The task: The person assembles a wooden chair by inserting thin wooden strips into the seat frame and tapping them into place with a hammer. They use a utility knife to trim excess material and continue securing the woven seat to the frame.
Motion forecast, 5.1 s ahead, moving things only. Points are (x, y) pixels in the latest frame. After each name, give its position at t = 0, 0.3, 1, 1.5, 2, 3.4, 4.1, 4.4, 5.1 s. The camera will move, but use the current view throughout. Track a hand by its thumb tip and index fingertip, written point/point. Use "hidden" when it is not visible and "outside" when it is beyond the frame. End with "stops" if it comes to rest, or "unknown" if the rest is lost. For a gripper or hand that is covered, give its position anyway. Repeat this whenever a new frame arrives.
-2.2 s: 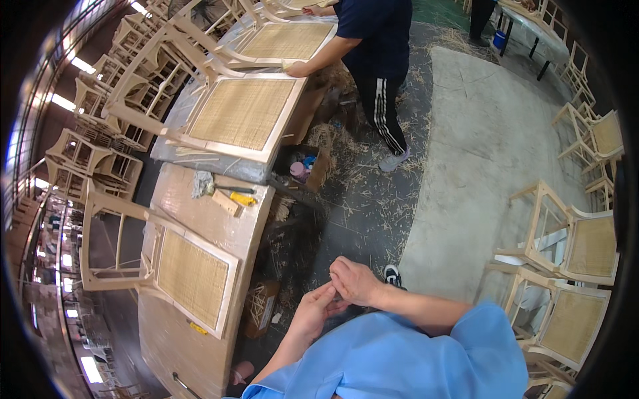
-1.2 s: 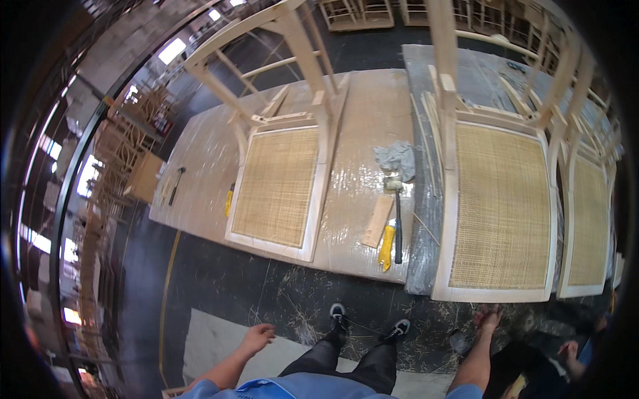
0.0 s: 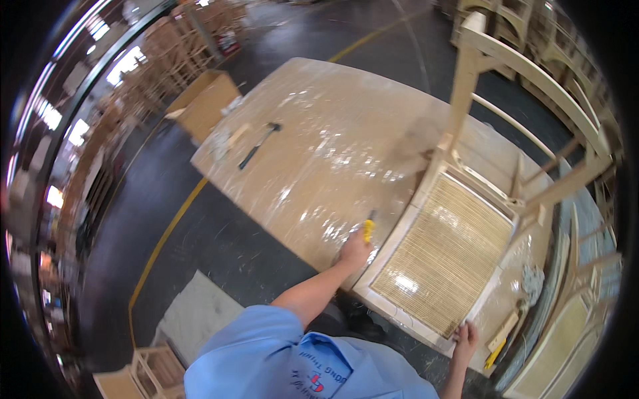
wooden chair with woven cane back: (461, 221) (462, 222) (447, 220) (444, 221) (450, 221) stops
yellow utility knife: (368, 229) (372, 221) (370, 206) (364, 213) (408, 255) (491, 302) stops
long thin wooden strip: hidden hidden hidden hidden hidden hidden (580, 260) (479, 270) (420, 279)
left hand: (370, 243)/(362, 228) (374, 223)/(377, 220) (360, 202)/(366, 203) (358, 200)/(364, 201) (392, 258)/(396, 250) (432, 263)/(429, 258) (436, 271)/(436, 264) (453, 269)/(456, 259) (413, 302)/(418, 301)
right hand: (465, 324)/(466, 319) (493, 289)/(488, 289) (479, 275)/(468, 273) (478, 265)/(472, 265) (397, 277)/(407, 267) (559, 284)/(557, 285) (572, 267)/(573, 265) (480, 313)/(481, 308) (393, 333)/(392, 326)

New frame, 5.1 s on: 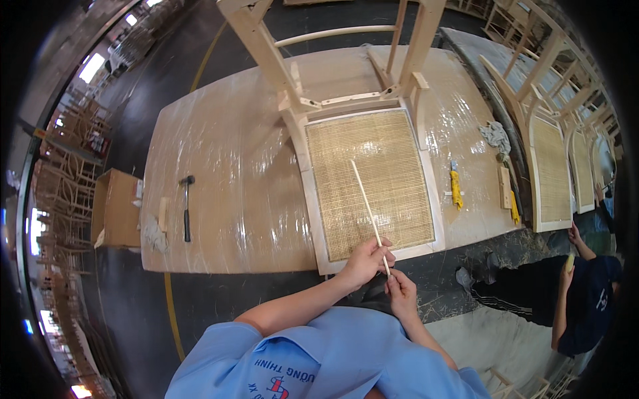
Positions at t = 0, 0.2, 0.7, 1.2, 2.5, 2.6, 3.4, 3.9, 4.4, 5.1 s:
long thin wooden strip: (371, 217) (318, 209) (303, 232) (292, 229) (312, 254) (310, 253) (297, 250) (292, 256) stops
left hand: (380, 241)/(385, 236) (323, 214)/(325, 208) (302, 252)/(303, 250) (297, 236)/(298, 234) (308, 265)/(313, 259) (307, 266)/(312, 260) (297, 261)/(303, 257) (292, 267)/(297, 263) stops
right hand: (387, 278)/(382, 273) (386, 273)/(383, 271) (375, 267)/(380, 263) (385, 287)/(387, 284) (393, 256)/(397, 254) (394, 257)/(396, 256) (433, 279)/(433, 276) (406, 241)/(404, 238) (401, 239)/(400, 235) (393, 272)/(396, 269)

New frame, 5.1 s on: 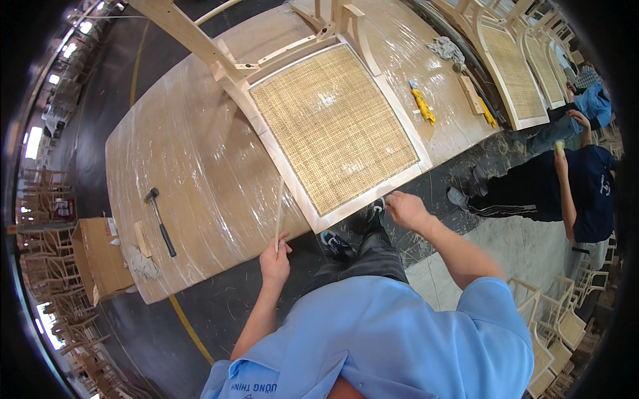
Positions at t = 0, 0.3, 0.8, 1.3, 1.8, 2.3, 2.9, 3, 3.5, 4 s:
long thin wooden strip: (278, 229) (282, 224) (283, 225) (283, 224) (284, 220) (280, 223) (275, 222) (271, 226) (276, 223) (285, 209)
left hand: (282, 240)/(285, 234) (285, 235)/(288, 230) (286, 238)/(289, 231) (286, 236)/(289, 229) (287, 234)/(290, 228) (283, 236)/(287, 229) (279, 234)/(283, 229) (276, 236)/(281, 230) (280, 234)/(284, 228) (293, 218)/(296, 214)
right hand: (388, 207)/(390, 203) (368, 218)/(365, 207) (363, 219)/(358, 201) (364, 217)/(360, 200) (370, 193)/(372, 191) (365, 191)/(368, 189) (374, 191)/(378, 191) (386, 196)/(390, 196) (423, 209)/(419, 205) (428, 116)/(429, 117)

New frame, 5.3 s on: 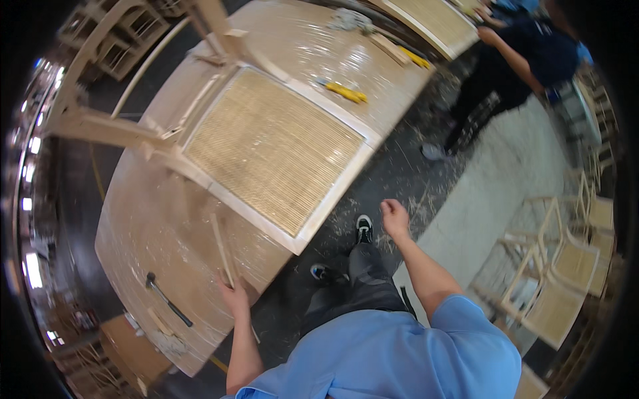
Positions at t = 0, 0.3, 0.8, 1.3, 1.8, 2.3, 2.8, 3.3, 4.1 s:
long thin wooden strip: (230, 274) (221, 274) (219, 276) (217, 256) (218, 262) (220, 254) (221, 257) (278, 262) (185, 340)
short wooden stick: hidden hidden hidden hidden hidden hidden (357, 221) (360, 225) (361, 293)
left hand: (232, 278)/(216, 270) (225, 275)/(208, 258) (221, 277)/(206, 266) (228, 272)/(214, 261) (230, 274)/(215, 264) (236, 273)/(218, 262) (228, 267)/(214, 254) (320, 279)/(312, 261) (240, 328)/(239, 328)
right hand: (380, 199)/(381, 199) (363, 226)/(364, 225) (333, 210)/(332, 209) (296, 189)/(294, 186) (298, 186)/(296, 181) (319, 200)/(313, 193) (368, 231)/(363, 222) (365, 221)/(361, 209) (375, 307)/(365, 296)

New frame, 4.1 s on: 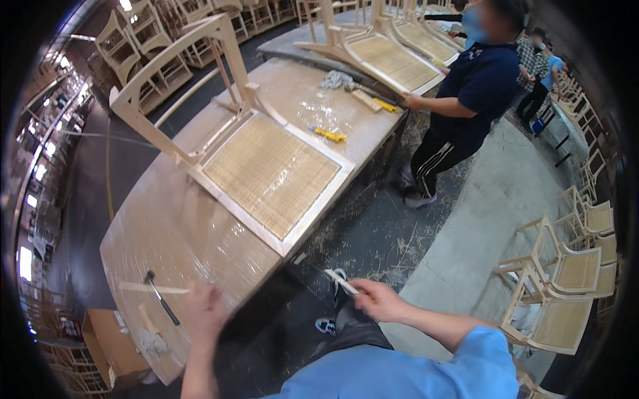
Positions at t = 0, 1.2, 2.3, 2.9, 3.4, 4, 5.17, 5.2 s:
wooden chair with woven cane back: (250, 158) (250, 158) (250, 158) (245, 150) (241, 146) (236, 148) (246, 152) (250, 147)
long thin wooden strip: (175, 290) (223, 334) (182, 196) (188, 156) (181, 151) (176, 140) (168, 141) (171, 134)
short wooden stick: (342, 282) (339, 264) (382, 189) (389, 145) (363, 170) hidden (368, 167) (371, 162)
left hand: (227, 294)/(227, 294) (238, 337)/(221, 316) (183, 211)/(183, 200) (187, 165)/(186, 158) (179, 166)/(179, 158) (182, 150)/(184, 151) stops
right hand: (355, 296)/(347, 286) (351, 263)/(352, 269) (376, 184)/(365, 180) (374, 136)/(375, 135) (360, 162)/(360, 160) (322, 109)/(324, 106) (360, 163)/(360, 170) (362, 164)/(363, 171)

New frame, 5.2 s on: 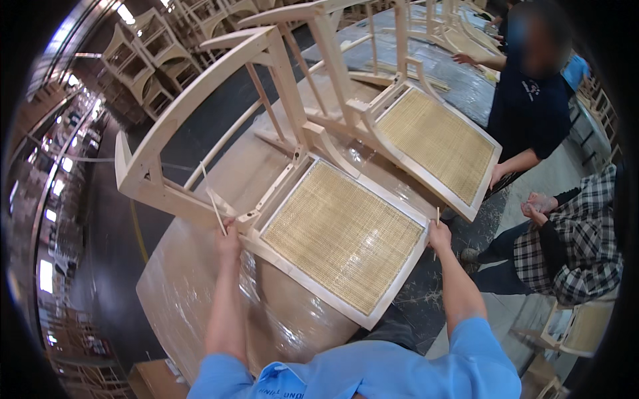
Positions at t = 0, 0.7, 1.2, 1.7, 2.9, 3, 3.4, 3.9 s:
wooden chair with woven cane back: (313, 213) (307, 229) (306, 239) (314, 250) stops
long thin wooden strip: (216, 207) (219, 221) (212, 235) (264, 315) (251, 251) stops
short wooden stick: (437, 217) (421, 235) (411, 257) (436, 248) (432, 283) (430, 283) (423, 278) (421, 291)
left hand: (234, 227)/(234, 221) (235, 232)/(231, 225) (228, 237)/(223, 237) (280, 326)/(271, 318) (242, 270)/(242, 252) stops
right hand: (429, 221)/(428, 225) (418, 234)/(418, 237) (408, 256)/(410, 254) (433, 252)/(432, 256) (430, 283)/(429, 278) (429, 284)/(427, 279) (423, 279)/(419, 276) (422, 292)/(415, 288)

